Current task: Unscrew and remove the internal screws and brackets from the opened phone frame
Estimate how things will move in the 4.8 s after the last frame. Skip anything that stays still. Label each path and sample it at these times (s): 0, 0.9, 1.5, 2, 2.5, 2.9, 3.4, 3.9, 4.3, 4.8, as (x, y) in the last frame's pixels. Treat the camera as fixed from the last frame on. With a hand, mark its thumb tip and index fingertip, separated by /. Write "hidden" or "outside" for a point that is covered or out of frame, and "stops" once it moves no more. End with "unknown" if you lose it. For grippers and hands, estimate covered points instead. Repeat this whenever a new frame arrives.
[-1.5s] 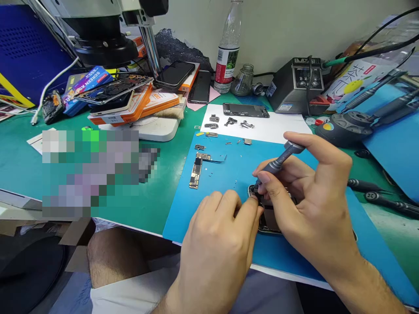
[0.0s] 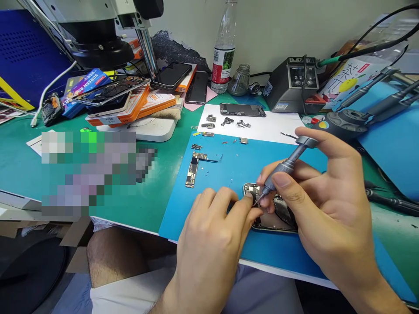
left hand: (258, 209)/(253, 201) (252, 206)/(253, 205) stops

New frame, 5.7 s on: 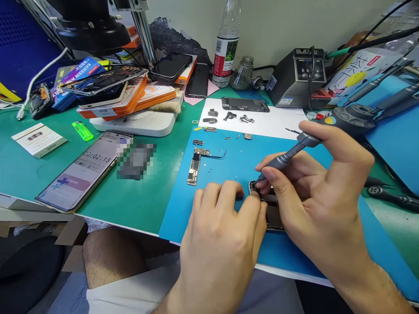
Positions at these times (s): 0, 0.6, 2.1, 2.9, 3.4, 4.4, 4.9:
gray precision screwdriver: (282, 161) (278, 160) (338, 156) (339, 158) (329, 174) stops
left hand: (256, 202)/(256, 204) (258, 203)/(256, 206) (258, 233)/(265, 222) (249, 219)/(258, 210) (289, 194)/(289, 186) (276, 196)/(303, 184) (279, 197)/(302, 188)
right hand: (260, 175)/(296, 126) (262, 173)/(293, 123) (294, 169)/(354, 116) (334, 155)/(348, 116) (340, 172)/(344, 131) (335, 174)/(346, 131) (332, 173)/(337, 129)

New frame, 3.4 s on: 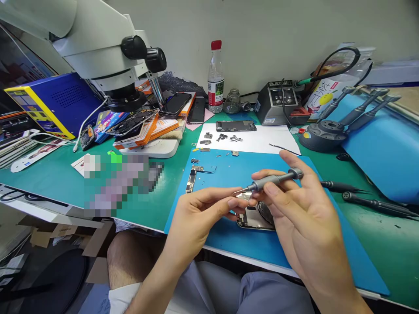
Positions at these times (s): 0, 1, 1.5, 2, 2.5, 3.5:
gray precision screwdriver: (270, 181) (271, 182) (269, 183) (267, 183) (274, 178) (250, 180)
left hand: (242, 195)/(246, 191) (236, 198)/(249, 188) (237, 198)/(248, 191) (238, 201)/(249, 192) (223, 197)/(236, 198) (233, 214)/(239, 209)
right hand: (269, 179)/(280, 152) (270, 181)/(281, 151) (266, 180)/(277, 150) (265, 181)/(274, 152) (270, 172)/(288, 144) (238, 192)/(250, 157)

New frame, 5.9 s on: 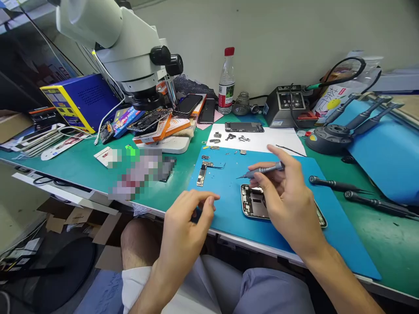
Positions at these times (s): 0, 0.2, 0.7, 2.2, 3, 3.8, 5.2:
gray precision screwdriver: (262, 171) (256, 173) (270, 174) (266, 179) (265, 178) (265, 182) (258, 189)
left hand: (210, 198)/(219, 201) (211, 191)/(220, 196) (247, 190)/(247, 183) (243, 195)/(247, 190) (240, 195)/(245, 191) (243, 199)/(249, 192) (230, 200)/(237, 199)
right hand: (256, 172)/(267, 147) (250, 174)/(253, 153) (267, 169)/(278, 148) (266, 175)/(270, 154) (263, 174)/(268, 154) (264, 175)/(267, 155) (246, 202)/(253, 169)

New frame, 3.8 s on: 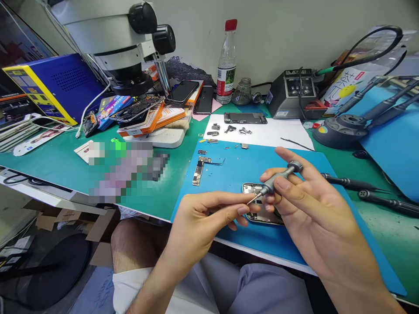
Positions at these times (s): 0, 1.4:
gray precision screwdriver: (276, 182) (267, 191)
left hand: (249, 203)/(257, 195) (231, 202)/(239, 200)
right hand: (276, 175)/(277, 150) (250, 205)/(263, 167)

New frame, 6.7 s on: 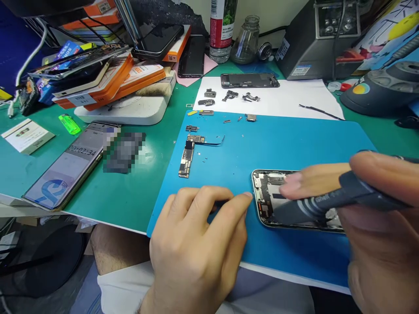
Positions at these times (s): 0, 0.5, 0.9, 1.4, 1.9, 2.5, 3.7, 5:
gray precision screwdriver: hidden (340, 216) hidden (352, 225) hidden hidden hidden hidden
left hand: (237, 203)/(251, 193) (235, 209)/(248, 200) (227, 176)/(234, 180) (247, 161)/(249, 174) unknown

